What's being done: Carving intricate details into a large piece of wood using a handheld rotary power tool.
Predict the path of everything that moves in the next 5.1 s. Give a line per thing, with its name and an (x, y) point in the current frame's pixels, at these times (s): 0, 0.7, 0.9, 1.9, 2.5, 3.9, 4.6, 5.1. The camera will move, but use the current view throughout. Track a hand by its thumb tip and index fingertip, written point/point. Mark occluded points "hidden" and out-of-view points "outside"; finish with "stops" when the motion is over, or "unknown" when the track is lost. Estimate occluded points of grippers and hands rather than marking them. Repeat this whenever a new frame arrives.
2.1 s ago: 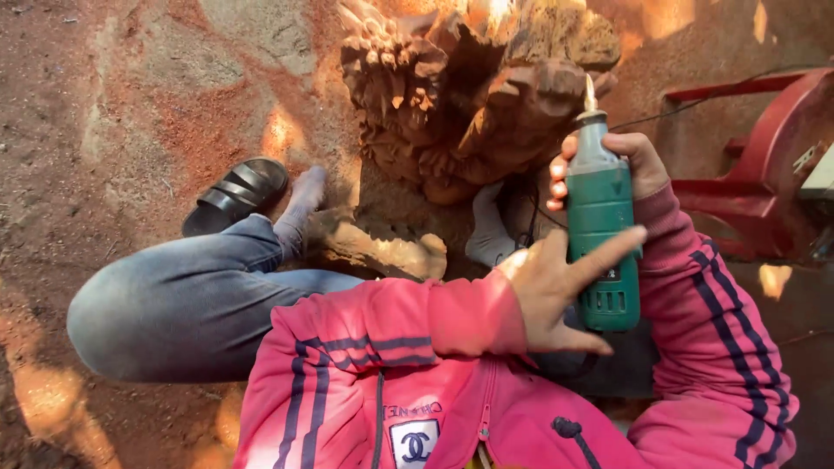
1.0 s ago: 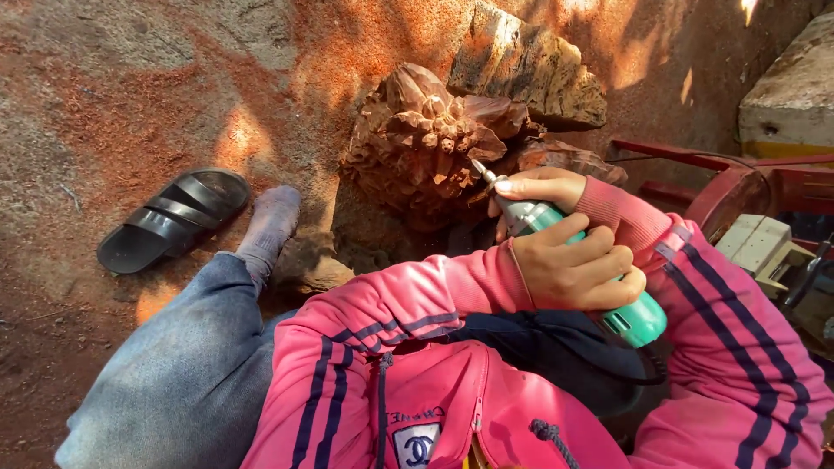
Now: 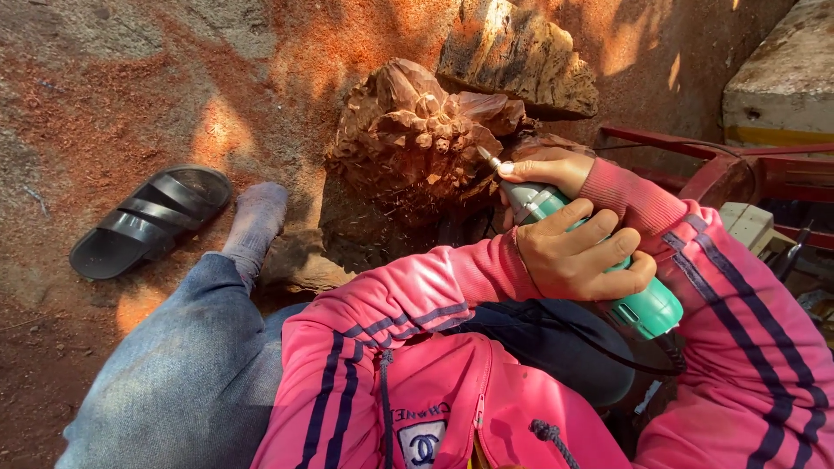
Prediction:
green rotary carving tool: (586, 245) (592, 242) (581, 233) (575, 236) (592, 239) (530, 266) (487, 243) (492, 245)
left hand: (640, 255)/(632, 257) (644, 248)/(640, 248) (634, 243)/(628, 239) (629, 253)/(625, 249) (644, 255)/(641, 253) (559, 320)/(572, 312) (519, 293)/(518, 288) (521, 297)/(521, 294)
right hand: (493, 167)/(527, 194) (506, 173)/(526, 197) (487, 167)/(508, 197) (498, 158)/(530, 184) (508, 170)/(526, 198) (502, 192)/(495, 218) (462, 192)/(463, 202) (478, 189)/(478, 203)

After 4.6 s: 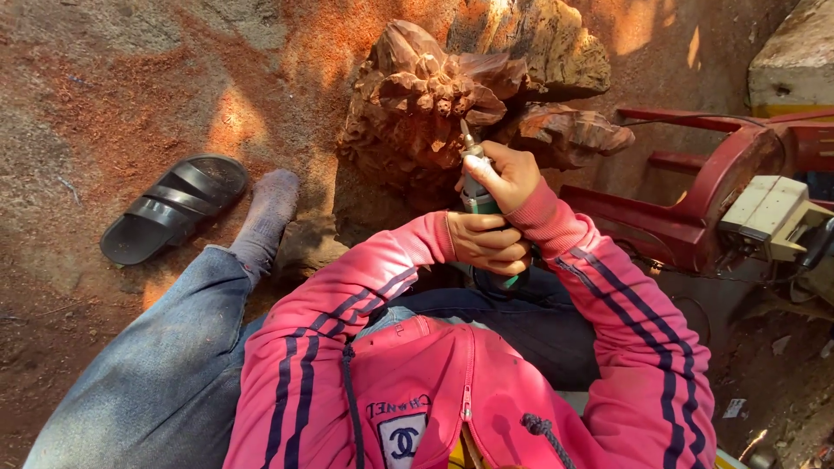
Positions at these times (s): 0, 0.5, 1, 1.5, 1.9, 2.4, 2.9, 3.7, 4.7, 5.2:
green rotary carving tool: (487, 212) (493, 215) (494, 212) (495, 211) (499, 210) (488, 205) (534, 208) (537, 187) (566, 182) (564, 181)
left hand: (522, 261)/(521, 257) (526, 265)/(525, 263) (532, 267)/(527, 261) (531, 265)/(526, 262) (534, 262)/(532, 260) (531, 260)/(527, 253) (591, 255)/(589, 246) (604, 229)/(606, 218) (650, 186)/(645, 194) (644, 195)/(639, 201)
right hand: (458, 163)/(461, 174) (475, 159)/(477, 173) (469, 159)/(473, 176) (470, 158)/(477, 177) (478, 152)/(478, 173) (460, 154)/(471, 171) (488, 157)/(508, 179) (490, 135)/(514, 155) (494, 157)/(529, 174) (499, 147)/(533, 161)

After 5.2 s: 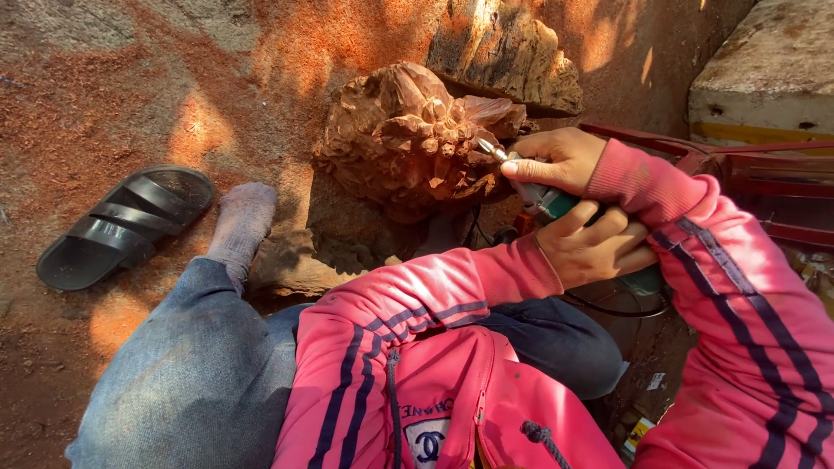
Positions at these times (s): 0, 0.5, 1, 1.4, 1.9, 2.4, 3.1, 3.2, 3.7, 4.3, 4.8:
green rotary carving tool: (568, 212) (572, 188) (576, 179) (583, 176) (574, 179) (567, 182) (534, 205) stops
left hand: (647, 237)/(640, 240) (670, 210)/(657, 220) (651, 207)/(644, 208) (519, 258)/(522, 251) (600, 246)/(604, 231) (654, 229)/(661, 206) (611, 247)/(617, 240) (614, 249)/(619, 241) (616, 253)/(619, 249) (629, 258)/(624, 240) (624, 259)/(620, 242)
right hand: (505, 172)/(536, 186) (512, 168)/(540, 173) (519, 165)/(525, 162) (522, 157)/(536, 161) (515, 157)/(542, 168) (518, 155)/(540, 164) (500, 152)/(511, 163) (499, 152)/(513, 163) (501, 155)/(522, 168) stops

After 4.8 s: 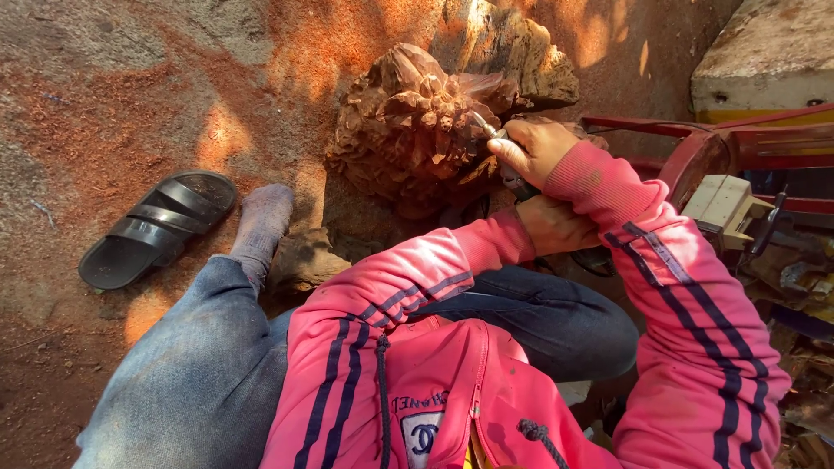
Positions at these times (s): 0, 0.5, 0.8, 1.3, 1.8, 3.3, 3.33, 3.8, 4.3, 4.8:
green rotary carving tool: (528, 191) (512, 208) (550, 194) (574, 159) (564, 152) (548, 256) (546, 254) (390, 205) (362, 189) (367, 183)
left hand: (617, 232)/(612, 218) (605, 241)/(611, 226) (643, 236)/(642, 223) (674, 188)/(674, 173) (656, 175)/(666, 144) (601, 332)/(591, 321) (592, 325)/(585, 318) (410, 260)/(361, 181) (367, 248)/(344, 157) (365, 243)/(348, 151)
right hand: (489, 140)/(513, 152) (476, 167)/(491, 171) (514, 156)/(524, 154) (524, 131)/(529, 124) (522, 119)/(523, 114) (541, 173)/(513, 189) (542, 166)/(513, 183) (439, 135)/(403, 154) (390, 127)/(366, 133) (412, 117)/(379, 121)

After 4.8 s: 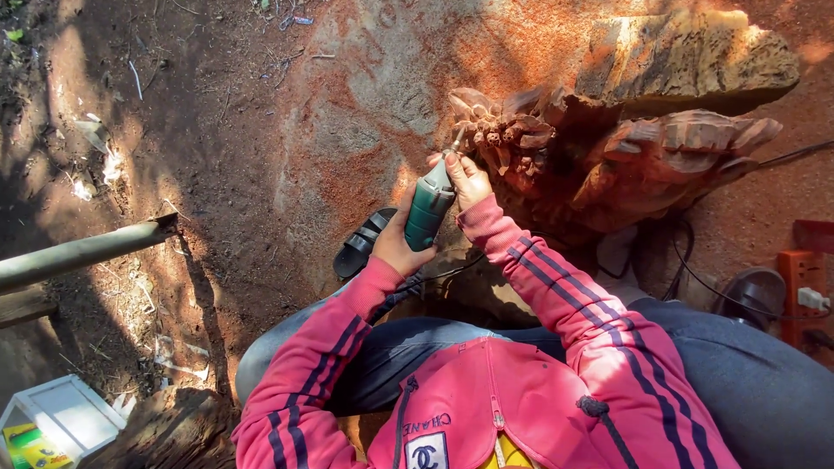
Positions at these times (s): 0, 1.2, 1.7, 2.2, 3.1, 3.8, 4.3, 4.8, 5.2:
left hand: (442, 250)/(415, 184) (425, 255)/(403, 182) (428, 253)/(401, 180) (429, 252)/(399, 179) (430, 245)/(408, 178) (433, 259)/(409, 187) (447, 257)/(420, 188) (444, 261)/(418, 191) (426, 255)/(407, 185)
right hand: (448, 151)/(434, 160) (446, 150)/(429, 158) (443, 150)/(427, 158) (439, 146)/(424, 156) (441, 152)/(429, 159) (444, 166)/(431, 178) stops

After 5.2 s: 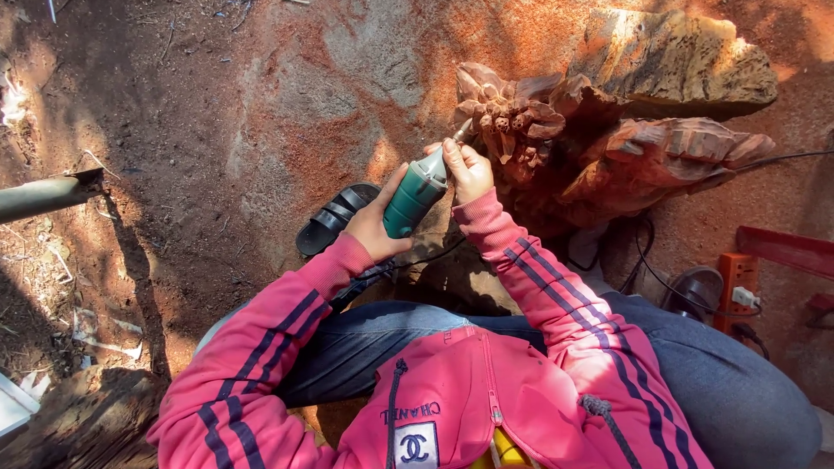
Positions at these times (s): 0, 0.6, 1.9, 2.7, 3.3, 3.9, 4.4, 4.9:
green rotary carving tool: (418, 191) (416, 200) (440, 203) (440, 204) (438, 198) (435, 201) stops
left hand: (418, 240)/(404, 162) (430, 248)/(400, 175) (462, 240)/(421, 174) (462, 242)/(423, 182) (458, 239)/(422, 166) (457, 241)/(417, 170) stops
right hand: (448, 144)/(431, 154) (427, 149)/(419, 161) (446, 150)/(439, 161) (444, 150)/(437, 160) (455, 143)/(442, 155) (446, 145)/(435, 159) (432, 147)/(426, 161) (440, 149)/(431, 164)

